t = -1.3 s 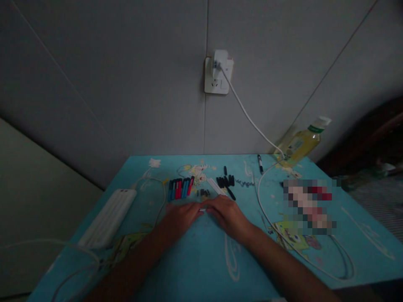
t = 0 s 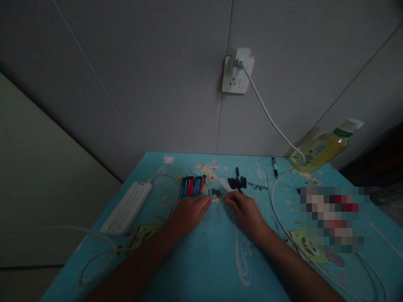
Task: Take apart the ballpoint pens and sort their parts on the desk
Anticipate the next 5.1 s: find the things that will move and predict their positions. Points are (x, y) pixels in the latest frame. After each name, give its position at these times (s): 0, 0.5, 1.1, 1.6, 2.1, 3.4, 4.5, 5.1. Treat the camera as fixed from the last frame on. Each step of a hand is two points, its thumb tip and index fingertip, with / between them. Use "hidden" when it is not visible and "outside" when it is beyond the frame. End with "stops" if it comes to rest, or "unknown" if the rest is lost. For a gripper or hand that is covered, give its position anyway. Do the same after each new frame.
black pen grip section: (242, 194) (242, 194) (242, 194) (242, 194) (242, 194) (242, 194) (232, 192) (220, 205)
left hand: (210, 204)/(208, 205) (209, 204)/(211, 203) (209, 204)/(211, 204) (209, 204)/(210, 204) (209, 205)/(211, 204) (212, 210)/(216, 206) (208, 202)/(211, 197) (212, 208)/(214, 205)
right hand: (229, 200)/(226, 202) (228, 200)/(225, 198) (227, 202)/(224, 200) (228, 201)/(225, 200) (228, 201)/(224, 199) (222, 208)/(217, 204) (234, 196)/(227, 191) (225, 206)/(217, 201)

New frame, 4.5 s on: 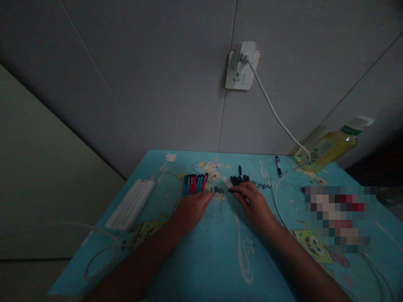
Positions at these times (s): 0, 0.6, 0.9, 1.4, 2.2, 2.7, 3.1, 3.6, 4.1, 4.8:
black pen grip section: (234, 190) (223, 203) (223, 207) (219, 204) (220, 206) (222, 206) (220, 201) stops
small metal pen tip: hidden hidden hidden hidden hidden hidden hidden (256, 177) (227, 194) (224, 199)
left hand: (210, 200)/(213, 195) (214, 206)/(216, 203) (218, 215)/(217, 207) (215, 207)/(216, 207) (212, 210)/(213, 206) (214, 209)/(213, 207) (214, 206)/(214, 202) (211, 202)/(212, 199) (212, 203)/(212, 200) (213, 205)/(215, 202)
right hand: (237, 194)/(230, 189) (227, 204)/(219, 199) (223, 210)/(217, 202) (223, 206)/(221, 208) (222, 210)/(222, 206) (223, 211)/(224, 210) (253, 182)/(251, 179) (255, 180)/(253, 180) (233, 194)/(229, 192) (229, 201)/(225, 199)

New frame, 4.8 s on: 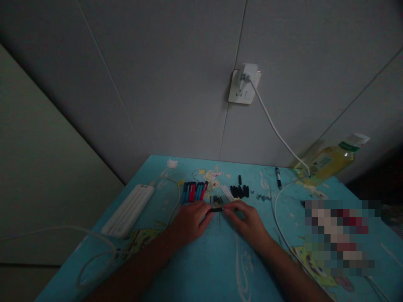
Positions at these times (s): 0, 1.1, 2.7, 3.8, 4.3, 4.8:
red ballpoint pen: (207, 212) (212, 200) (217, 183) (220, 197) (215, 189) (223, 193)
black pen grip section: (216, 210) (223, 204) (226, 200) (223, 206) (221, 204) (239, 193)
left hand: (212, 215)/(213, 212) (206, 202)/(207, 194) (229, 186)/(214, 166) (220, 200)/(212, 184) (218, 196)/(215, 183) (222, 200)/(223, 198)
right hand: (228, 211)/(224, 210) (232, 207)/(229, 217) (227, 209)/(220, 212) (224, 211)/(221, 215) (225, 211)/(220, 216) (248, 195)/(244, 192)

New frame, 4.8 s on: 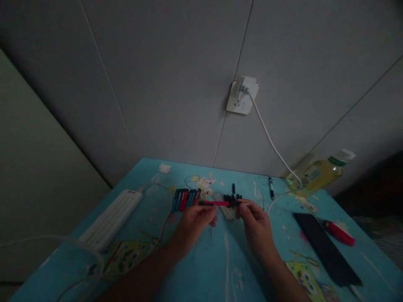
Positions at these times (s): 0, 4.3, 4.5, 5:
red ballpoint pen: (216, 203) (270, 180) (267, 186) (267, 186)
black pen grip section: (233, 204) hidden (268, 194) (268, 194)
left hand: (215, 211)/(216, 209) (230, 267)/(226, 267) (224, 253)/(220, 253) (196, 203)/(195, 206)
right hand: (242, 207)/(238, 202) (266, 188)/(265, 191) (242, 198)/(241, 200) (227, 216)/(223, 215)

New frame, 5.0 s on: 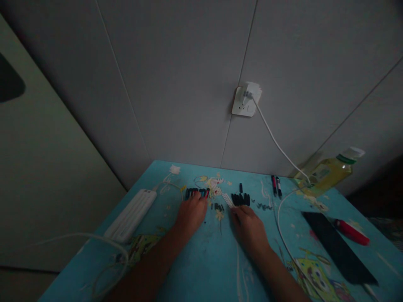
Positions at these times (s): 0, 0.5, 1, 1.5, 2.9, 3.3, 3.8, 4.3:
red pen barrel: (207, 194) (210, 197) (212, 187) (199, 186) (229, 207) (229, 212) (202, 191) (202, 193)
left hand: (206, 201)/(204, 204) (210, 202)/(206, 203) (208, 194)/(209, 194) (200, 190)/(205, 187) (224, 210)/(221, 209) (227, 218)/(232, 216) (206, 193)/(207, 194) (205, 194)/(206, 186)
right hand: (235, 213)/(231, 212) (237, 212)/(236, 215) (234, 197)/(232, 195) (227, 180)/(228, 181) (242, 209)/(234, 203) (241, 212)/(236, 209) (237, 214)/(234, 215) (239, 215)/(239, 220)

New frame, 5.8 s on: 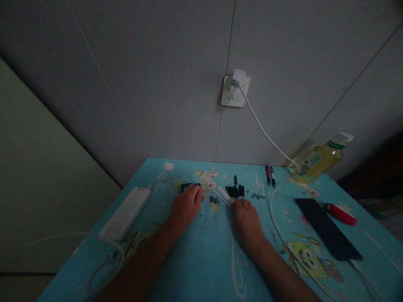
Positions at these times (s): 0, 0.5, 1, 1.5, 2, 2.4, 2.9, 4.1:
white pen refill: (221, 196) (219, 200) (220, 208) (219, 209) (219, 207) (218, 208) (217, 210) (205, 185)
left hand: (201, 192)/(203, 194) (208, 198)/(208, 199) (216, 213)/(214, 209) (217, 212)/(215, 210) (216, 212)/(211, 210) (215, 213)/(212, 211) (216, 214)/(210, 213) (200, 191)/(199, 193)
right hand: (237, 207)/(235, 209) (234, 205)/(230, 206) (228, 206)/(225, 202) (228, 208)/(225, 209) (228, 206)/(227, 207) (224, 209)/(220, 209) (224, 210)/(220, 215) (222, 204)/(218, 200)

